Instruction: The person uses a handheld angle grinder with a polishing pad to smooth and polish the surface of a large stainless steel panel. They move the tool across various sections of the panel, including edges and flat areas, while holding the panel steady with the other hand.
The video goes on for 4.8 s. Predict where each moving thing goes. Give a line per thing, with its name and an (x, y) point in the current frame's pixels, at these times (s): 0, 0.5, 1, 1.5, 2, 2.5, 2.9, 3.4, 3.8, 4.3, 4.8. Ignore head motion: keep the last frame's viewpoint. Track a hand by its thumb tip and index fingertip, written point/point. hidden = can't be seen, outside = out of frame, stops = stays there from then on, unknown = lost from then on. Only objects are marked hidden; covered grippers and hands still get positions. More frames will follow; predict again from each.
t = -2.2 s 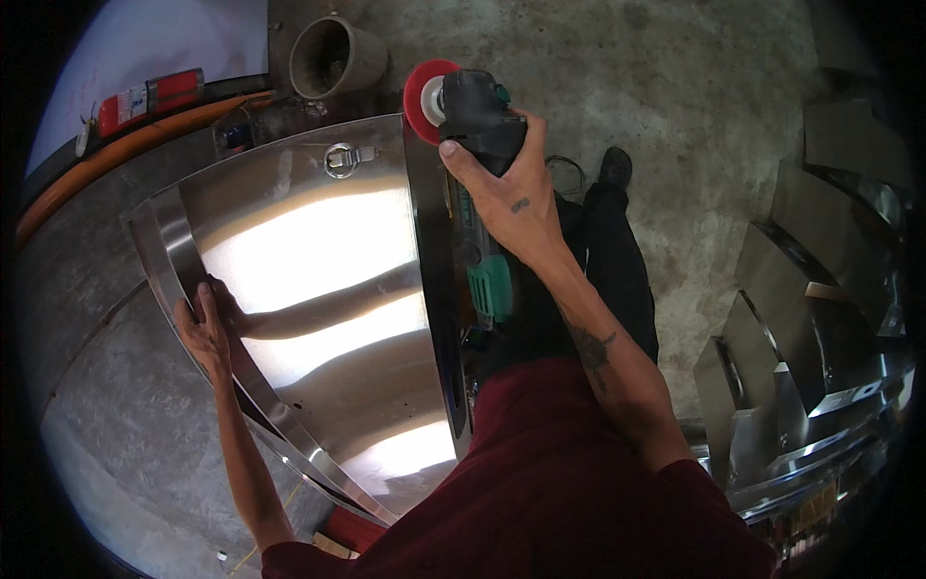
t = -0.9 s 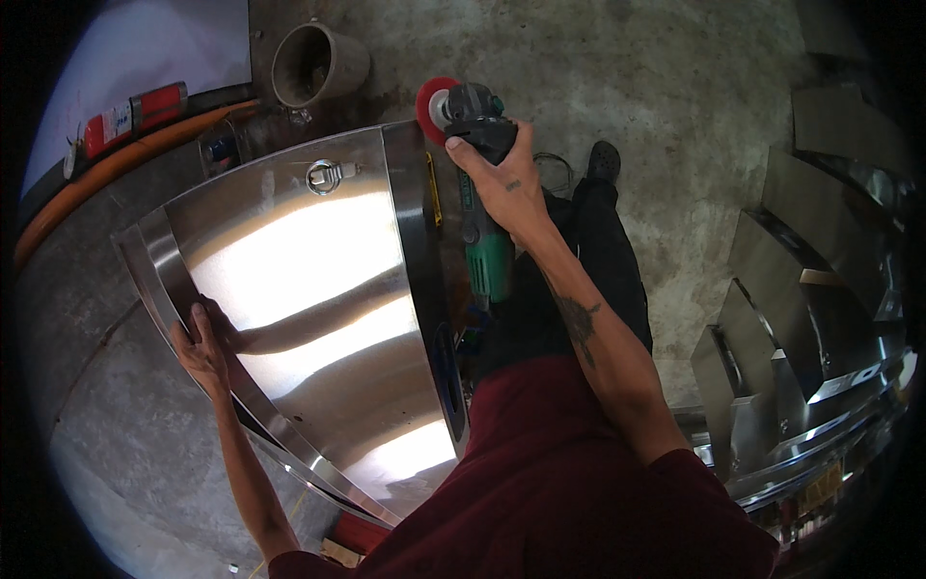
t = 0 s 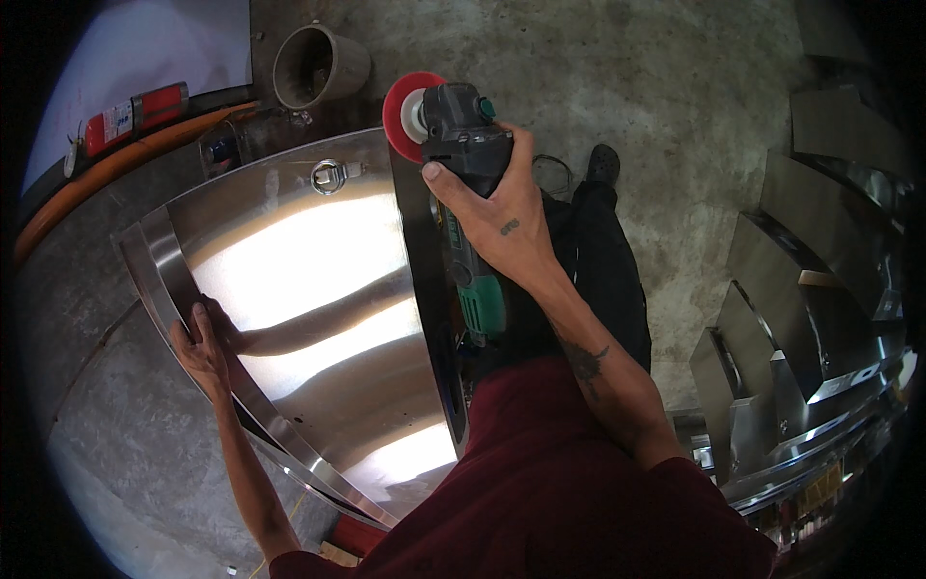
green and black angle grinder with red polishing pad: (463, 191) (480, 187) (469, 194) (476, 187) (477, 192) (471, 201) (472, 194) (484, 183) (484, 185) (477, 193) (468, 168)
left hand: (197, 307)/(195, 332) (199, 309)/(195, 335) (194, 316)/(191, 340) (194, 317)/(191, 340) (193, 317)/(190, 340) (194, 319)/(191, 343) (198, 315)/(194, 337) (195, 312)/(191, 328) (194, 316)/(190, 337) (196, 320)/(193, 340) (181, 308)/(176, 330)
right hand: (427, 172)/(482, 135) (446, 158)/(503, 125) (431, 176)/(492, 130) (438, 159)/(499, 120) (439, 165)/(497, 124) (435, 182)/(494, 136) (437, 170)/(492, 131) (456, 143)/(494, 133) (456, 146)/(497, 133) (443, 164)/(492, 133) (434, 130)/(478, 115)

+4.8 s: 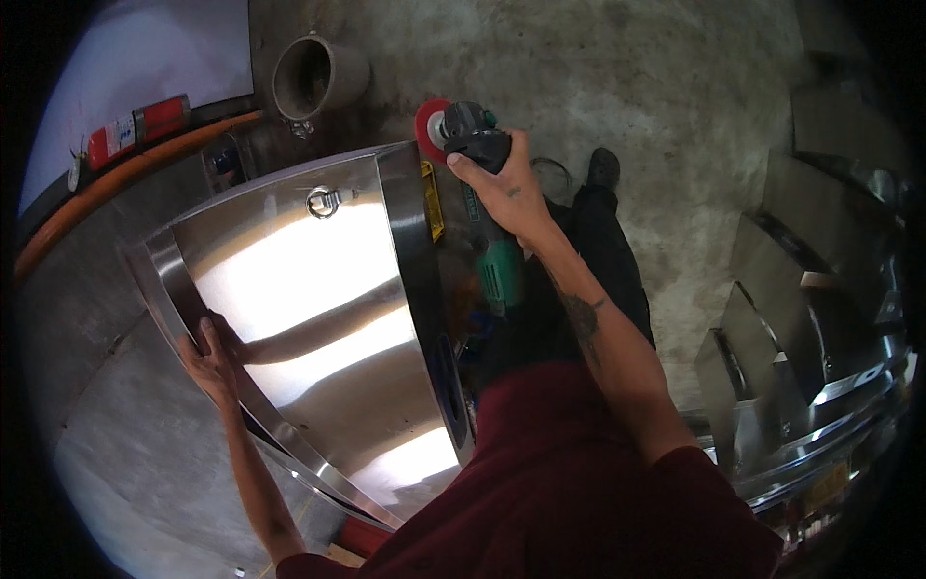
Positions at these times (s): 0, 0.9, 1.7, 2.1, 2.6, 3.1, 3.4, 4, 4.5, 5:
green and black angle grinder with red polishing pad: (482, 194) (607, 224) (664, 219) (514, 324) (479, 312) (481, 324) (487, 324) (446, 319) (464, 322) (481, 326)
left hand: (206, 322)/(201, 342) (377, 111)/(362, 93) (698, 365)/(654, 300) (544, 481)/(546, 420) (221, 306)/(219, 312) (217, 302)/(222, 312) (219, 307)/(223, 313) (219, 302)/(223, 308) stops
right hand: (449, 159)/(491, 140) (595, 180)/(605, 177) (667, 212)/(684, 158) (466, 394)/(511, 266) (437, 325)/(464, 205) (435, 336)/(461, 208) (441, 337)/(465, 206) (396, 339)/(425, 209) (420, 332)/(435, 217) (433, 334)/(466, 230)

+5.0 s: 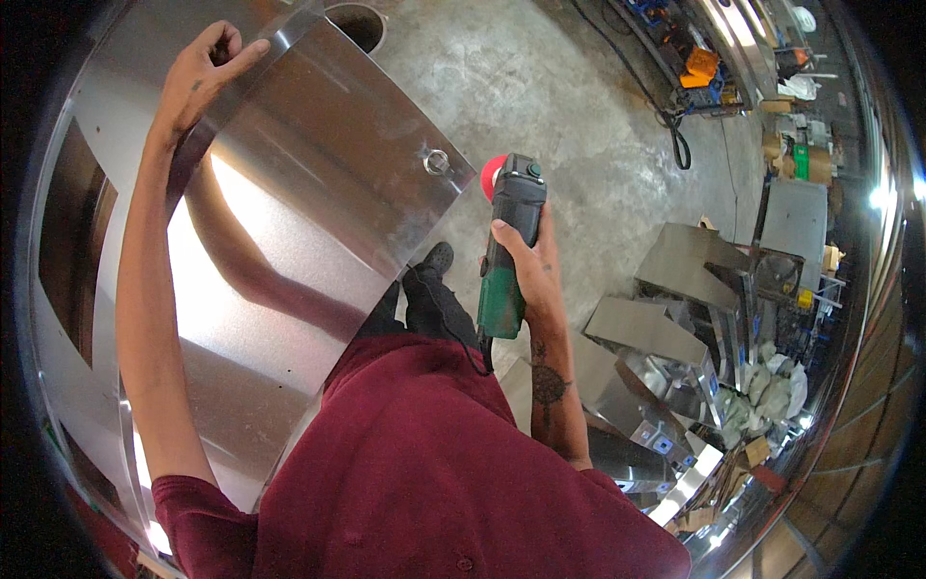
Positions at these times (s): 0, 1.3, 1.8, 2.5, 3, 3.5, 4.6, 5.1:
green and black angle grinder with red polishing pad: (509, 239) (493, 223) (479, 213) (472, 193) (461, 184) (428, 161) (424, 154) (443, 159)
left hand: (260, 46)/(228, 59) (265, 50)/(230, 62) (271, 55)/(233, 68) (281, 58)/(234, 70) (276, 68)/(224, 82) (273, 85)/(222, 97) (272, 95)/(219, 105) (282, 73)/(232, 83)
right hand: (501, 223)/(528, 192) (481, 205)/(501, 178) (461, 200)/(498, 161) (450, 168)/(473, 135) (432, 155)/(460, 114) (387, 137)/(435, 75) (377, 125)/(438, 53) (410, 135)/(459, 77)

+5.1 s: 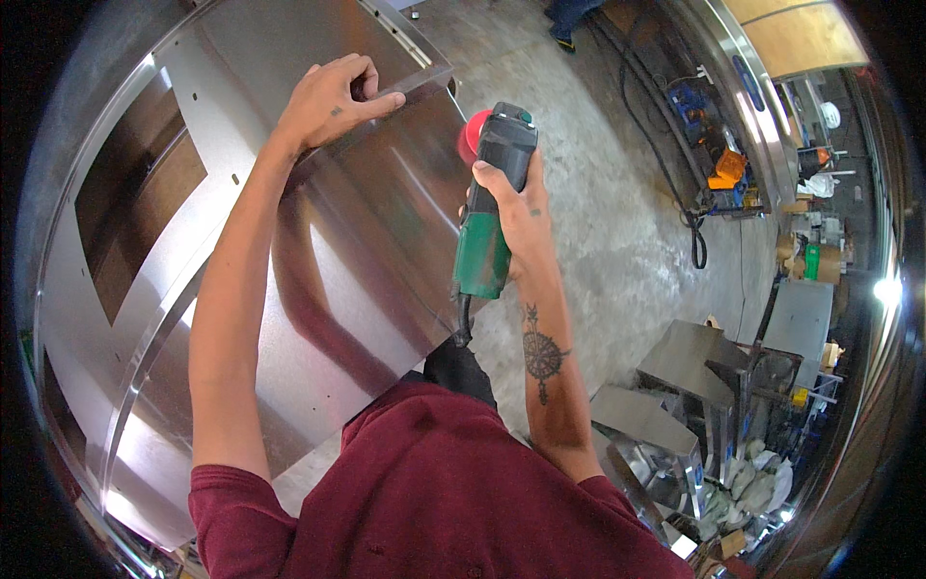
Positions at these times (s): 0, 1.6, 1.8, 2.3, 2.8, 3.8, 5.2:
green and black angle grinder with red polishing pad: (495, 193) (504, 228) (505, 233) (506, 251) (524, 288) (681, 206) (496, 102)
left hand: (399, 100)/(358, 92) (384, 69)/(350, 68) (383, 68)/(351, 69) (375, 66)/(345, 66) (369, 88)/(372, 64) (558, 156)/(538, 122) (570, 115)/(503, 106)
right hand: (480, 167)/(515, 139) (493, 206)/(532, 187) (495, 214)/(535, 195) (499, 233)/(535, 218) (521, 272)/(548, 257) (683, 199)/(678, 186) (527, 127)/(477, 76)

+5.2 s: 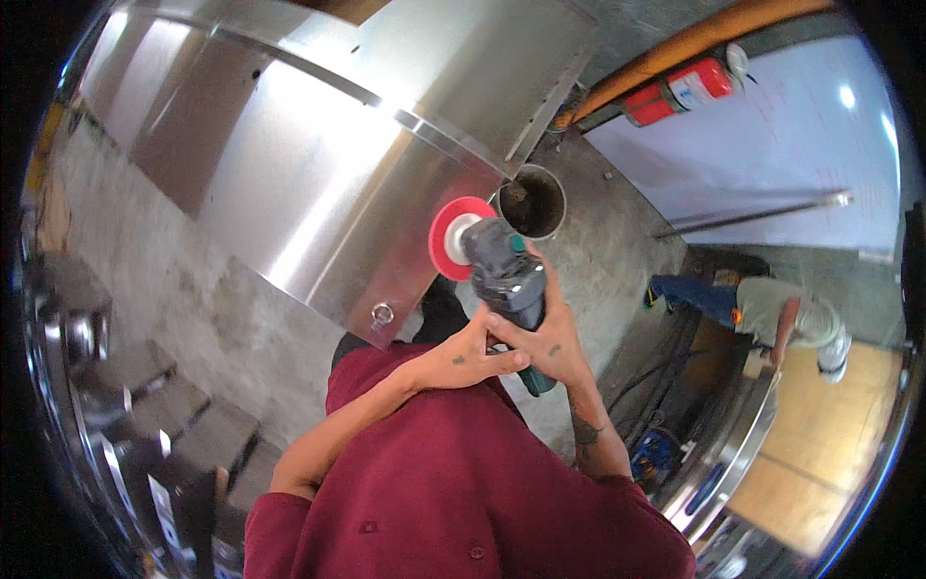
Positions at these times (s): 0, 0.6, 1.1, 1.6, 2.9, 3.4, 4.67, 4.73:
green and black angle grinder with red polishing pad: (505, 287) (524, 300) (524, 296) (520, 296) (538, 292) (536, 276) (607, 260) (610, 259)
left hand: (522, 366)/(511, 293) (565, 346)/(552, 304) (566, 345)/(549, 299) (566, 348)/(550, 297) (585, 351)/(563, 288) (583, 329)/(561, 273) (575, 316)/(555, 272) (558, 302)/(534, 260)
right hand: (489, 329)/(526, 256) (515, 328)/(535, 257) (515, 324)/(533, 252) (512, 328)/(533, 255) (530, 325)/(551, 247) (529, 307)/(547, 236) (587, 279)/(616, 240) (594, 273)/(620, 240)

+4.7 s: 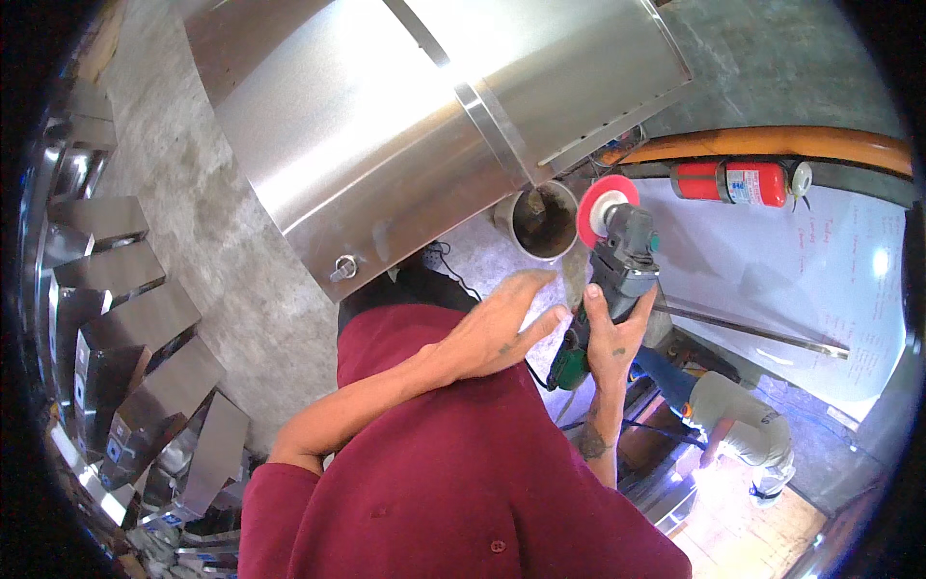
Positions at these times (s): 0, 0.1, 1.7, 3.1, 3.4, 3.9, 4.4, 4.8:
green and black angle grinder with red polishing pad: (611, 278) (613, 279) (586, 273) stops
left hand: (553, 322)/(550, 266) (542, 299)/(535, 243) (542, 364)/(528, 285) (535, 366)/(516, 294) (536, 364)/(520, 290) (540, 366)/(523, 287) stops
right hand: (583, 287)/(627, 262) (592, 286)/(630, 265) (608, 285)/(622, 260) stops

